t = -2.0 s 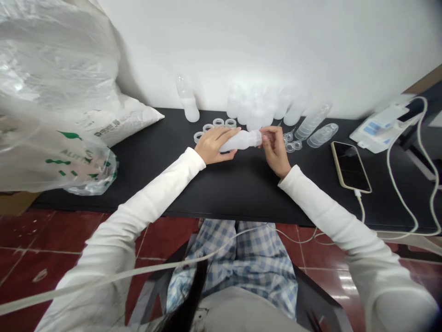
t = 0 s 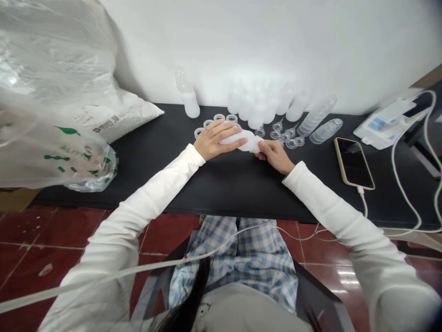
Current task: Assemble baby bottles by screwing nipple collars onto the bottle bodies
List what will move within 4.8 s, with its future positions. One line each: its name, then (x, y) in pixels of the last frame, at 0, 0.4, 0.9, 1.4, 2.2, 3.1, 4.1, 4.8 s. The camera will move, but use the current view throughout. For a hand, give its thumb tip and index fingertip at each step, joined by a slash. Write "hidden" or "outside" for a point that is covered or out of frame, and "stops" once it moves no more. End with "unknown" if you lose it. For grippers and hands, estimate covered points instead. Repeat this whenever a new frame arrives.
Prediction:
frosted baby bottle body: (238, 139) (237, 137) (240, 142) (236, 138) (229, 131) (228, 136) (236, 137) (205, 105)
translucent collar with nipple: (257, 145) (255, 139) (259, 146) (255, 139) (247, 126) (249, 136) (252, 140) (207, 92)
clear dome cap: hidden hidden hidden hidden (334, 99) (264, 137) (261, 141) (206, 84)
left hand: (234, 142)/(243, 138) (234, 145)/(241, 132) (235, 147)/(246, 137) (233, 146)/(238, 130) (230, 140)/(230, 120) (234, 142)/(234, 128) (237, 148)/(241, 124) (215, 109)/(201, 94)
right hand: (257, 142)/(258, 155) (249, 149)/(252, 133) (250, 156)/(256, 143) (264, 139)/(266, 130) (316, 104)/(334, 87) (257, 143)/(259, 132) (250, 149)/(253, 133) (265, 133)/(259, 131)

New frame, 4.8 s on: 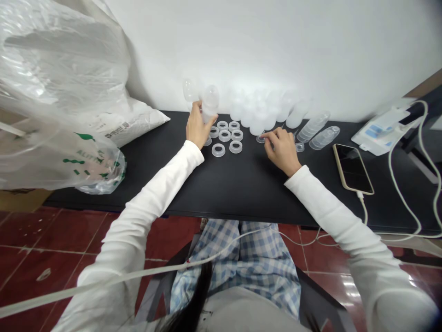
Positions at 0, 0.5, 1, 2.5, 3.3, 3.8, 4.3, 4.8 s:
translucent collar with nipple: (211, 101) (211, 93) (206, 92) stops
clear dome cap: (211, 94) (211, 85) (205, 83) stops
translucent collar ring: (207, 141) (207, 141) (207, 141) (255, 137) (250, 144) (251, 144) (250, 145) (251, 141)
clear silicone nipple: (261, 138) (263, 136) (261, 139) (257, 140) (251, 147) (251, 146) (250, 147) (251, 144)
left hand: (219, 116)/(205, 102) (219, 106)/(208, 98) (216, 108)/(198, 94) (253, 142)/(252, 132) (254, 141)/(250, 141) (252, 141)/(249, 140) (253, 142)/(250, 142) (254, 143)/(249, 135)
right hand: (266, 139)/(260, 137) (260, 144)/(256, 137) (259, 145)/(259, 138) (254, 138)/(260, 133) (251, 141)/(252, 144) (252, 141)/(251, 142) (250, 143)/(252, 143) (254, 142)/(252, 138)

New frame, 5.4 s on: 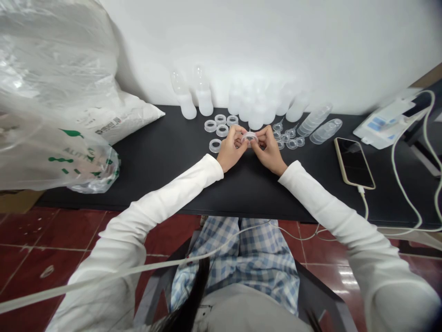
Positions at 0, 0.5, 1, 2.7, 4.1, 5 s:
clear silicone nipple: (250, 140) (249, 142) (250, 139) (263, 141) stops
frosted baby bottle body: (234, 102) (234, 102) (234, 102) hidden (230, 141) (232, 140)
right hand: (250, 140)/(251, 136) (250, 139)/(251, 139) (250, 139)/(250, 136) (255, 141)/(261, 140) (259, 144)/(254, 147) (253, 150)/(251, 132)

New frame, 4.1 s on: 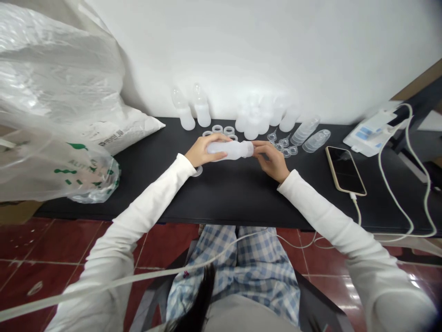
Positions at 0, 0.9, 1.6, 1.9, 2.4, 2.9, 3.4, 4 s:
translucent collar ring: (248, 148) (247, 150) (242, 157) (251, 156) (248, 157) (253, 154) (243, 143) (240, 140)
clear silicone nipple: (256, 149) (254, 150) (250, 157) (259, 157) (257, 158) (255, 150) (253, 143) (249, 138)
clear dome cap: hidden hidden hidden hidden hidden (314, 122) (302, 123) (288, 125)
left hand: (228, 155)/(230, 142) (229, 153)/(231, 141) (228, 141)/(229, 152) (236, 159)/(236, 148) (234, 163)/(236, 146) (235, 157)/(240, 150) (229, 155)/(231, 137) (226, 152)/(226, 132)
right hand: (254, 153)/(250, 156) (248, 159)/(246, 142) (241, 167)/(241, 158) (251, 147)/(253, 140) (244, 166)/(244, 149) (247, 152)/(250, 155) (293, 118)/(303, 109) (292, 123)/(290, 114)

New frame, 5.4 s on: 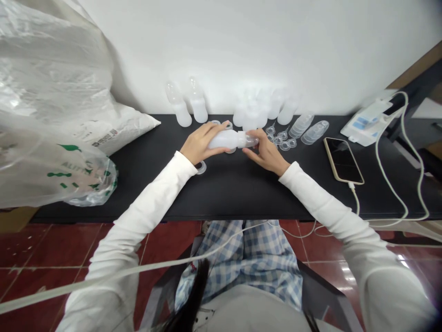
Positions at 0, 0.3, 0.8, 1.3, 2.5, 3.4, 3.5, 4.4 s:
translucent collar ring: (242, 139) (245, 144) (178, 106) (177, 111) stops
clear silicone nipple: (250, 140) (253, 145) (176, 98) (174, 103) stops
frosted baby bottle body: (223, 140) (226, 143) (182, 123) stops
clear dome cap: (252, 140) (255, 145) (175, 95) (172, 101) stops
translucent collar ring: (200, 167) (200, 167) (200, 167) (200, 167) (252, 138) (246, 142) stops
clear silicone nipple: hidden hidden (268, 142) (268, 139) (256, 139) (247, 145) stops
left hand: (229, 152)/(231, 127) (230, 154)/(233, 132) (191, 127)/(175, 117) (186, 144)/(176, 134) (250, 138)/(248, 133) (250, 140)/(245, 140) stops
right hand: (245, 145)/(244, 137) (248, 142)/(246, 138) (260, 141)/(261, 142) (265, 144)/(270, 144) (253, 138)/(257, 136) (244, 141)/(249, 145) stops

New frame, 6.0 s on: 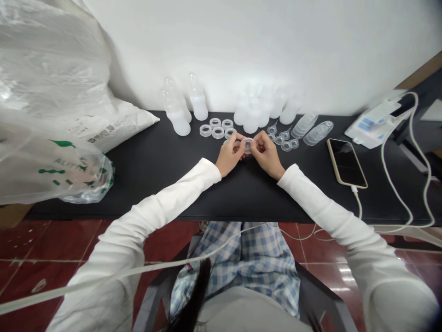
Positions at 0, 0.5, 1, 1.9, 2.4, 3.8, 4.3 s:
translucent collar ring: (248, 145) (249, 141) (247, 142) (260, 135) (254, 132) (257, 146) (256, 141)
clear silicone nipple: (248, 147) (249, 143) (247, 142) (269, 135) (263, 133) (264, 147) (264, 140)
frosted baby bottle body: (239, 113) (239, 113) (239, 113) (240, 110) (233, 138) (234, 147) (234, 140)
left hand: (251, 141)/(246, 143) (254, 145)/(246, 139) (252, 144)/(243, 140) (243, 117)/(236, 102) (228, 146)/(233, 128) (235, 153)/(234, 139) (234, 146)/(234, 132)
right hand: (248, 141)/(254, 146) (250, 144)/(254, 143) (252, 142)/(255, 141) (264, 132)/(267, 132) (258, 137)/(259, 125) (263, 137)/(255, 152) (255, 141)/(255, 139)

